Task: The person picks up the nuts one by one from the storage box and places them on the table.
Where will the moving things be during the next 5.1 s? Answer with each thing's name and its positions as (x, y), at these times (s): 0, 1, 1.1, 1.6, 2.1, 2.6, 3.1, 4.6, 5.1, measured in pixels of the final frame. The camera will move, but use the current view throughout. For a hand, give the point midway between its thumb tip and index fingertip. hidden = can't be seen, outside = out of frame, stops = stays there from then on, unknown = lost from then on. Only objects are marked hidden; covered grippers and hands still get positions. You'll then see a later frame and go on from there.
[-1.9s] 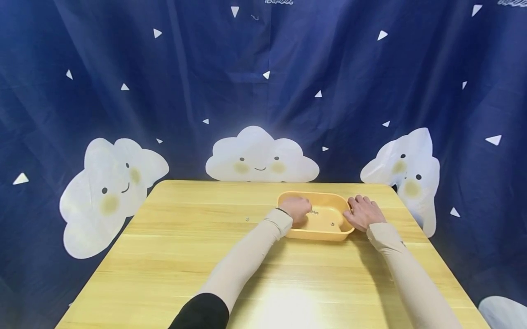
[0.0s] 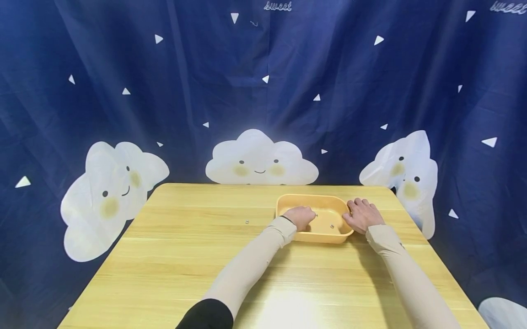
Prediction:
left hand: (308, 226) (306, 226) (306, 227) (307, 227) (306, 229) (305, 228) (299, 227) (285, 217) (282, 217)

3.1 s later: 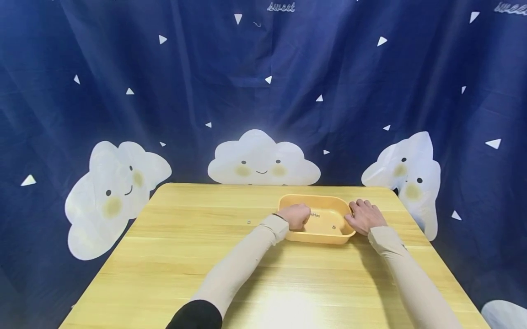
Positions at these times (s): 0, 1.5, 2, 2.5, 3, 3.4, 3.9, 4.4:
small metal nut: hidden hidden hidden hidden (283, 212) (279, 212) (272, 212) (262, 214)
left hand: (301, 227) (287, 217) (284, 218) (285, 217) (283, 214) (278, 211) (271, 212) (261, 214)

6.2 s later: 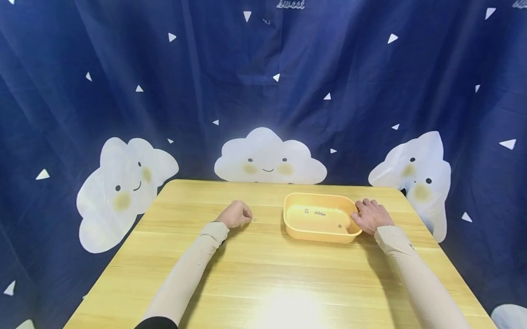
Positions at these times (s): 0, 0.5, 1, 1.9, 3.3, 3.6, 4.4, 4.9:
left hand: (250, 222) (250, 222) (250, 221) (249, 222) (254, 207) (262, 205) (287, 205) (296, 209)

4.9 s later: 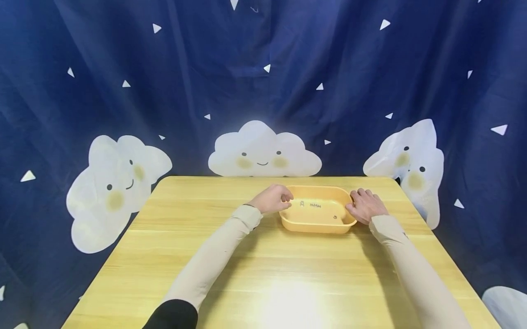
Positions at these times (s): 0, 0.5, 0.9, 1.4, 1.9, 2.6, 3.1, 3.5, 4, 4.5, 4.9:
left hand: (291, 203) (297, 204) (302, 203) (304, 204) (298, 203) (300, 204) (301, 208) (302, 209) stops

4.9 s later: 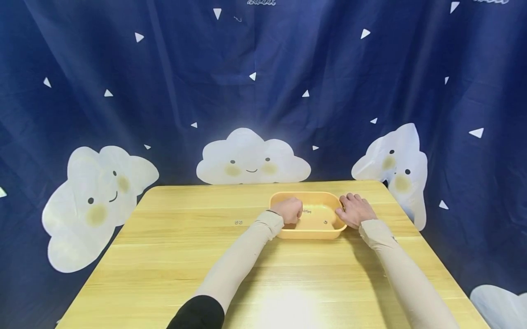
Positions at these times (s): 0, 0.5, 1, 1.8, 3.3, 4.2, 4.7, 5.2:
small metal nut: hidden hidden hidden (300, 213) (292, 208) (283, 203) (272, 202) (261, 204)
left hand: (294, 218) (294, 218) (296, 221) (301, 217) (292, 208) (282, 203) (272, 202) (261, 203)

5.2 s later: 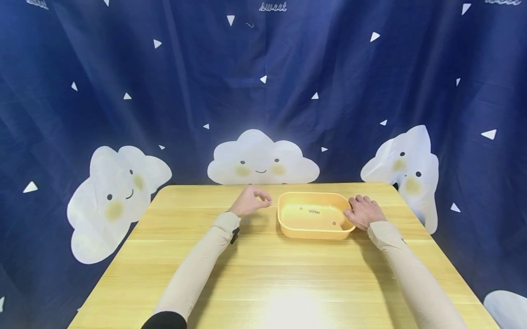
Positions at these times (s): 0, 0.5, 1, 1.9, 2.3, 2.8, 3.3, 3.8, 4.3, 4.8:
small metal nut: (270, 204) (261, 208) (254, 214) (252, 222) (252, 222) (252, 222) (252, 221) (246, 222) (246, 222) hidden
left hand: (270, 203) (260, 207) (254, 214) (253, 223) (254, 223) (254, 223) (253, 223) (249, 207) (260, 202) (272, 201)

